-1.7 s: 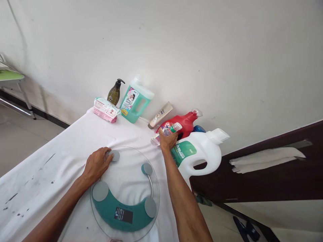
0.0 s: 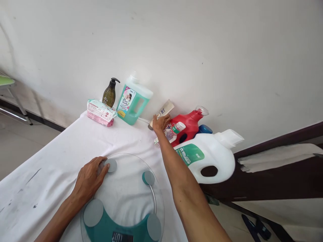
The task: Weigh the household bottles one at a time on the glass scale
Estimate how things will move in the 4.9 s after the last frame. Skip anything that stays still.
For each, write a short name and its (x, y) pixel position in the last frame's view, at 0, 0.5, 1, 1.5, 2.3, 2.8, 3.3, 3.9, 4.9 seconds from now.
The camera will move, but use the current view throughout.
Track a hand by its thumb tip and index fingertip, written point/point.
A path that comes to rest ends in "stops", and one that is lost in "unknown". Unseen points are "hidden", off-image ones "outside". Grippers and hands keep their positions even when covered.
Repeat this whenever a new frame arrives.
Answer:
beige conditioner tube: (163, 112) (161, 113) (189, 98) (144, 177) (147, 167) (147, 167) (146, 173) (223, 191) (191, 163)
right hand: (155, 113)/(164, 111) (159, 113)/(163, 113) (185, 103)/(180, 103) (143, 196)/(143, 195) (180, 208)/(168, 203) (171, 204)/(164, 203) (136, 215)/(146, 183) (193, 191)/(193, 183) (165, 179)/(176, 181)

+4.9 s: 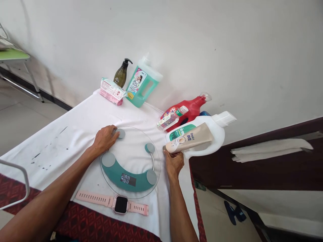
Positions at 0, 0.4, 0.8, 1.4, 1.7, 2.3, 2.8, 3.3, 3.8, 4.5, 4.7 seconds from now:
pink and teal wipes pack: (113, 91) (113, 91) (113, 91) (112, 93) (111, 94) (117, 104) (141, 110) (141, 151) stops
right hand: (164, 149)/(173, 152) (162, 133)/(166, 132) (111, 111)/(121, 102) (110, 101)/(120, 90) (114, 99)/(119, 94) (111, 105)/(126, 97) (133, 114)/(143, 105) (151, 155)/(161, 136) (171, 161)/(165, 170) (166, 163)/(163, 173) (166, 164)/(161, 171)

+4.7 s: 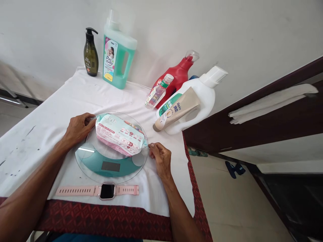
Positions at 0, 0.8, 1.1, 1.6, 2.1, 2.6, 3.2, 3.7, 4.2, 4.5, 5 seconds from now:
beige conditioner tube: (177, 110) (177, 110) (177, 110) (177, 110) (177, 110) (177, 110) (143, 103) (161, 95) (164, 99) (162, 98) (163, 89)
pink and teal wipes pack: (121, 134) (112, 130) (112, 134) (162, 132) (156, 136) (159, 140) (152, 141) (152, 141) (152, 141) (152, 141) (154, 134)
right hand: (151, 143)/(149, 151) (104, 142)/(123, 119) (109, 147)/(124, 125) (164, 138)/(173, 127) (152, 143)/(167, 130) (160, 146)/(170, 134) (146, 112)/(149, 107) (156, 104)/(162, 103) (161, 105)/(164, 109) (161, 106)/(164, 111) (153, 136)/(168, 127)

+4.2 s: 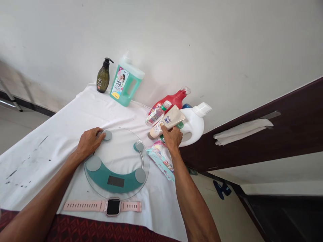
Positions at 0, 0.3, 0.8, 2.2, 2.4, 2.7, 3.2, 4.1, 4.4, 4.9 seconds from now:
pink and teal wipes pack: (162, 159) (162, 159) (158, 152) (164, 157) stops
green detergent jug: (126, 81) (126, 81) (126, 81) (142, 100) (148, 122) (151, 134) stops
right hand: (163, 126)/(165, 129) (164, 127)/(166, 131) (156, 153)/(168, 146) (141, 99)/(151, 111) (152, 122)/(163, 136) (151, 142)/(161, 152) (168, 180)/(165, 195) (158, 176)/(159, 191) (158, 176)/(159, 191) (163, 179)/(167, 198)

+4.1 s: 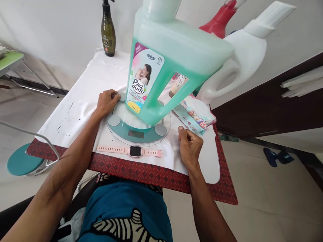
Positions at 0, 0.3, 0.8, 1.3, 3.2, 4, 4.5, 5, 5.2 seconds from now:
green detergent jug: (169, 71) (169, 71) (169, 71) (165, 63) (239, 96) stops
dark olive pump bottle: (108, 32) (108, 32) (108, 32) (108, 32) (108, 32) (108, 37) (139, 49) (143, 90) (142, 88)
right hand: (180, 127)/(181, 142) (180, 127)/(181, 142) (185, 129)/(191, 146) (176, 82)/(178, 88) (160, 52)/(170, 47) (98, 18)/(103, 22) (134, 16)/(140, 31) (136, 70)/(142, 74) (136, 71)/(142, 70)

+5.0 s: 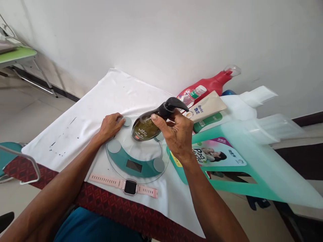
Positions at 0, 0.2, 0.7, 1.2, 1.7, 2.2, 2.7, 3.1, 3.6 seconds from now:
dark olive pump bottle: (150, 124) (150, 123) (152, 119) (152, 119) (152, 119) (152, 119) (152, 121) (202, 163) (205, 177)
right hand: (152, 114)/(155, 115) (151, 115)/(156, 112) (175, 155)/(169, 163) (167, 156)/(167, 165) (166, 156)/(167, 164) (167, 150)/(182, 142) (146, 117)/(156, 112) (199, 159)/(217, 145) (199, 172)/(214, 167)

